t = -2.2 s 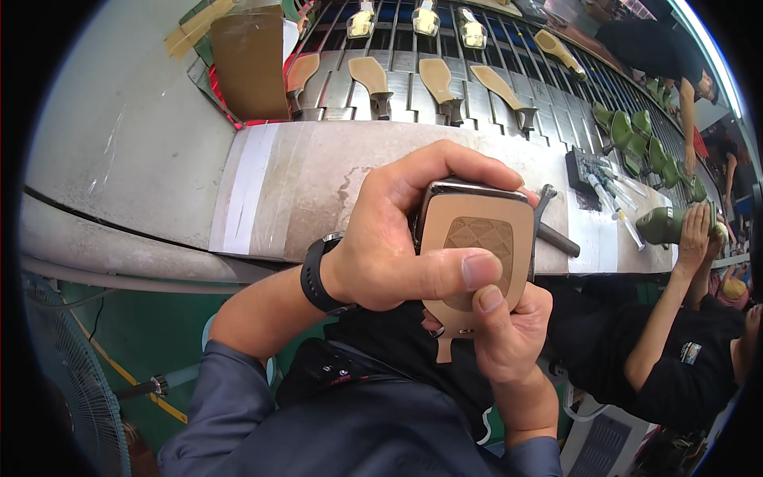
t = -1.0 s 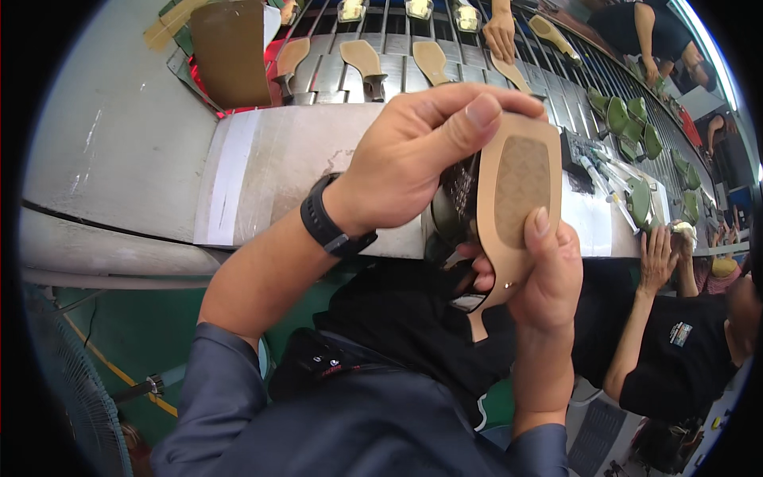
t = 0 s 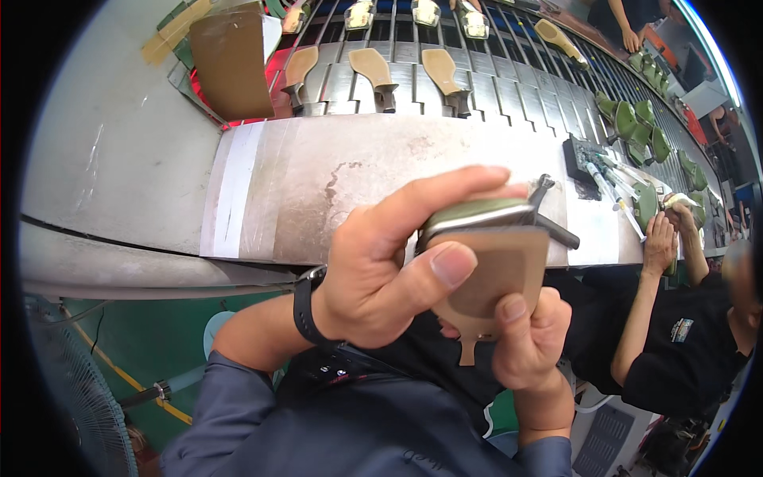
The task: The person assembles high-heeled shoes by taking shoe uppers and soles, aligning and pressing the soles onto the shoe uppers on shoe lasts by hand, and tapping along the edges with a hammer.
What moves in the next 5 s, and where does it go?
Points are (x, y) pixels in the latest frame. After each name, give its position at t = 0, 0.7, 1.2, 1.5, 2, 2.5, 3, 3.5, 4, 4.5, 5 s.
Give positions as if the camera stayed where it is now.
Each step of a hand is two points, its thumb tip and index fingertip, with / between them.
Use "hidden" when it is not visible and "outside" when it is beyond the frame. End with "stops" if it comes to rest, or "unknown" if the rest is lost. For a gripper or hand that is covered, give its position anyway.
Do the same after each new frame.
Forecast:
green shoe last with metallic upper: (471, 217) (364, 228) (431, 247) (487, 294) (393, 220) (396, 224) (389, 222) (401, 193) (395, 224) (387, 220) (384, 228)
tan sole with silver heel: (489, 280) (410, 290) (384, 278) (462, 322) (420, 232) (417, 246) (408, 243) (412, 262) (417, 262) (403, 239) (402, 239)
left hand: (460, 243)/(487, 176) (415, 224)/(403, 201) (407, 230)/(365, 203) (524, 196)/(491, 227) (404, 140)/(416, 135) (374, 118)/(434, 169) (380, 131)/(434, 173) (412, 232)/(423, 213) (385, 201)/(407, 168) (380, 127)/(432, 169) (386, 131)/(430, 171)
right hand: (518, 281)/(467, 293) (414, 318)/(425, 314) (411, 305)/(435, 312) (457, 310)/(491, 217) (454, 291)/(464, 269) (446, 236)/(440, 203) (444, 231)/(431, 200) (437, 263)/(430, 243) (447, 265)/(442, 245) (430, 229)/(423, 196) (438, 222)/(421, 196)

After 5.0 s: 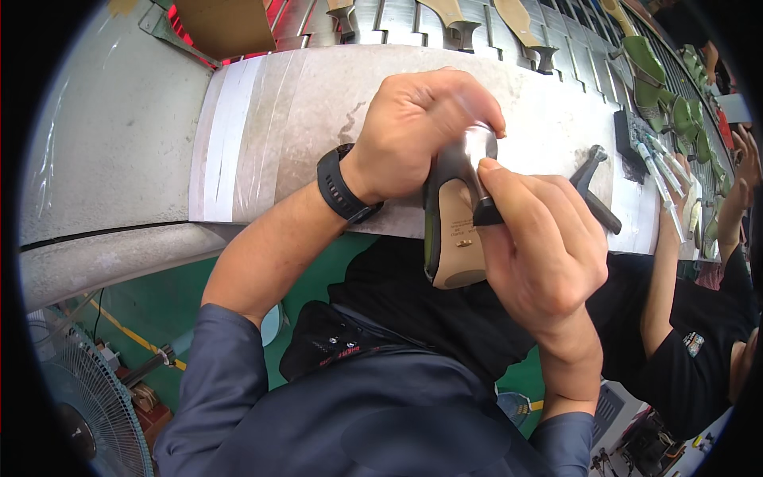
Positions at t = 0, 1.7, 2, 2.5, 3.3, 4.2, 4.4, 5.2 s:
green shoe last with metallic upper: (436, 197) (465, 184) (468, 189) (465, 165) (480, 168) (496, 167) (502, 173) (512, 174)
tan sole with silver heel: (460, 215) (503, 198) (506, 202) (481, 199) (468, 213) (521, 188) (527, 187) (520, 191)
dark cobbler's hammer: (590, 188) (590, 188) (590, 188) (590, 188) (590, 188) (587, 232) (612, 218) (615, 202)
left hand: (456, 62)/(499, 125) (514, 45)/(515, 81) (519, 39)/(520, 81) (439, 219)/(424, 155) (456, 203)/(442, 170) (510, 199)/(548, 111) (503, 207)/(557, 121) (497, 207)/(554, 112)
right hand: (503, 193)/(495, 161) (483, 133)/(490, 127) (480, 142)/(486, 129) (496, 198)/(523, 131) (488, 203)/(509, 152) (574, 201)/(578, 175) (606, 199)/(598, 177) (577, 186)/(585, 163)

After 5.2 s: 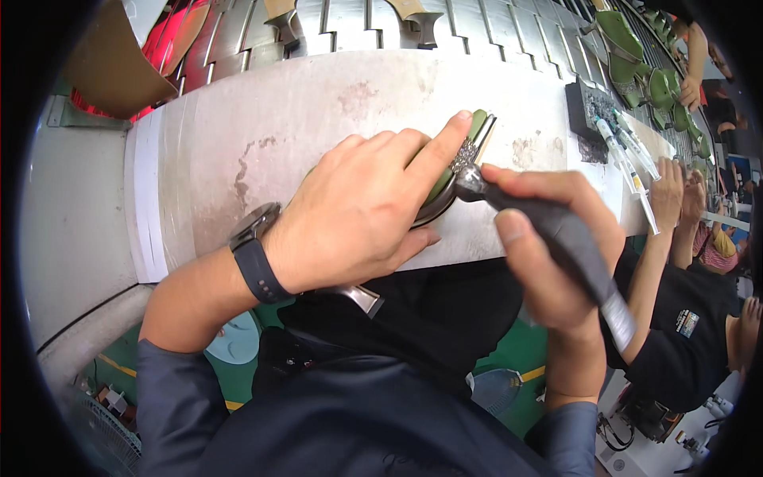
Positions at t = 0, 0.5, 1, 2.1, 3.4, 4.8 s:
green shoe last with metallic upper: (423, 197) (406, 195) (391, 199) (413, 146) (333, 192) (336, 188)
tan sole with silver heel: (435, 215) (433, 217) (402, 233) (455, 155) (392, 212) (389, 195)
dark cobbler's hammer: (546, 238) (435, 317) (435, 309) (556, 160) (479, 295) (494, 258)
left hand: (416, 230)/(469, 111) (406, 223)/(462, 120) (405, 191)/(418, 146) (461, 178)/(438, 71) (399, 266)/(384, 219) (393, 270)/(379, 237)
right hand: (499, 210)/(511, 177) (405, 274)/(428, 252) (400, 295)/(414, 259) (546, 118)/(534, 118) (461, 280)/(449, 259) (471, 258)/(458, 223)

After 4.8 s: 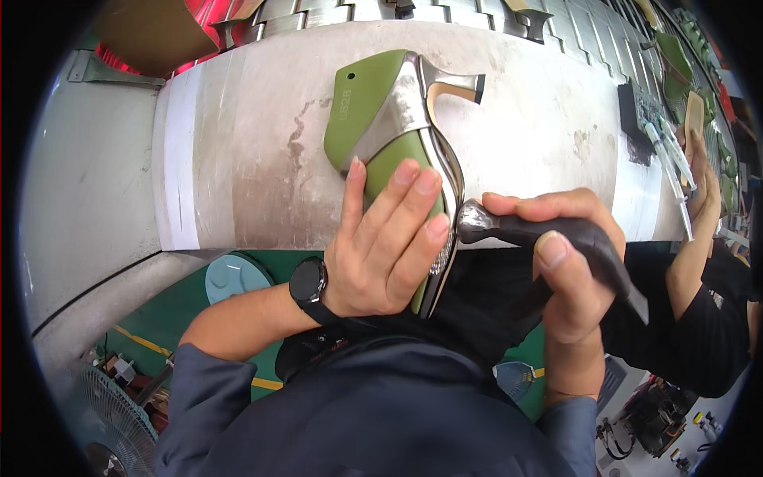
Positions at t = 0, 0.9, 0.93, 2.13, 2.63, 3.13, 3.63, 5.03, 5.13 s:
green shoe last with metallic upper: (391, 155) (400, 162) (397, 158) (392, 167) (494, 139) (620, 26) (637, 42) stops
tan sole with silver heel: (451, 167) (454, 166) (452, 164) (451, 187) (441, 197) (608, 49) hidden hidden hidden
dark cobbler's hammer: (554, 244) (512, 69) (512, 66) (580, 216) (646, 247) stops
tan sole with silver heel: (525, 17) (525, 17) (525, 17) (525, 17) (525, 17) (525, 17) outside (527, 71) (513, 82)
green shoe last with metallic upper: hidden hidden hidden hidden outside outside outside (362, 91) (366, 97)
left hand: (444, 247)/(442, 209) (446, 264)/(454, 236) (444, 260)/(451, 232) (451, 254)/(422, 172) (202, 101)/(395, 21) (471, 171)/(480, 154) (483, 54)/(485, 40) (327, 164)/(267, 83) (323, 172)/(267, 110)
right hand: (539, 241)/(527, 204) (494, 67)/(483, 83) (490, 64)/(479, 81) (538, 144)/(547, 115) (620, 181)/(536, 140) (623, 22)/(625, 30) (582, 25)/(582, 27) (457, 102)/(449, 85) (448, 117)/(457, 103)

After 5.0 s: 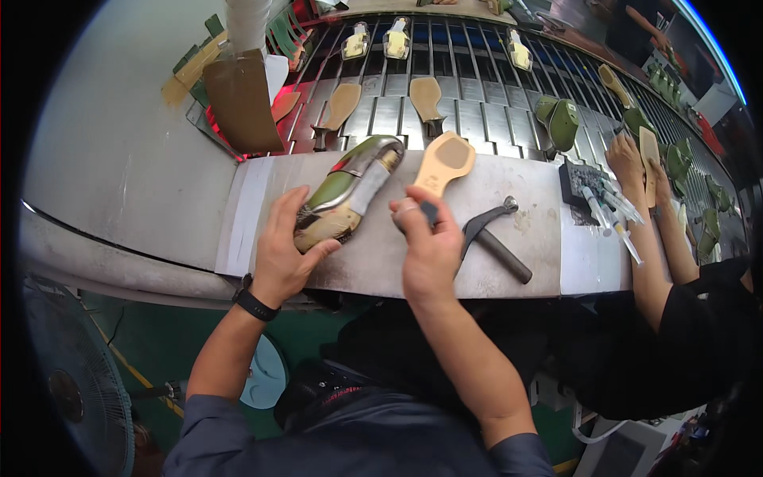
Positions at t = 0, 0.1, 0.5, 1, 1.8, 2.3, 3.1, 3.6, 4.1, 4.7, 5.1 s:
tan sole with silver heel: (441, 173) (441, 182) (482, 198) (477, 199) (483, 226) (489, 319) (410, 284) (424, 294) (443, 287) (465, 267) (462, 264)
green shoe last with metallic upper: (348, 191) (353, 196) (344, 205) (391, 254) (347, 220) (342, 241) (323, 239) (343, 240) (337, 280) (366, 259) (370, 246)
left hand: (332, 239)/(304, 182) (330, 244)/(302, 200) (331, 241)/(308, 218) (393, 317)/(400, 312) (363, 151)/(372, 98) (403, 187)/(422, 130) (404, 313)/(460, 195) (430, 272)/(475, 194) (412, 205)/(489, 197) (440, 182)/(499, 166) (426, 240)/(478, 157)
right hand: (403, 198)/(403, 191) (404, 211)/(414, 203) (495, 188)/(498, 179) (478, 209)/(479, 221) (475, 280)/(488, 259) (471, 329)/(457, 318) (418, 309)/(401, 293) (437, 308)/(415, 299) (458, 296)/(428, 285) (482, 263)/(443, 266) (471, 260)/(438, 270)

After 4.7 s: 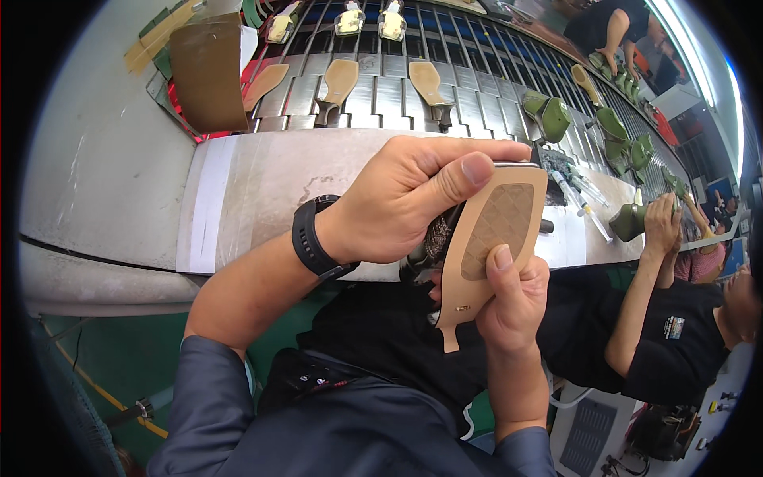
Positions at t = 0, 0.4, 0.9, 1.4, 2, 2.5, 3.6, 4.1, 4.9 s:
tan sole with silver heel: (489, 244) (485, 242) (414, 290) (351, 288) (441, 302) (429, 239) (385, 237) (376, 244) (426, 245)
green shoe last with metallic upper: (439, 238) (441, 223) (419, 216) (387, 244) (422, 266) (397, 242) (360, 235) (351, 238) (390, 243)
left hand: (488, 161)/(516, 150) (467, 218)/(503, 140) (387, 230)/(405, 212) (340, 215)/(337, 182) (452, 253)/(446, 241) (372, 163)/(384, 159) (375, 111)/(417, 172) (382, 132)/(397, 151) (426, 153)/(429, 146)
right hand: (499, 241)/(456, 245) (487, 238)/(447, 249) (422, 297)/(411, 305) (379, 302)/(386, 302) (410, 303)/(484, 224) (476, 290)/(462, 276) (411, 214)/(401, 180) (406, 178)/(408, 157) (410, 189)/(420, 192)

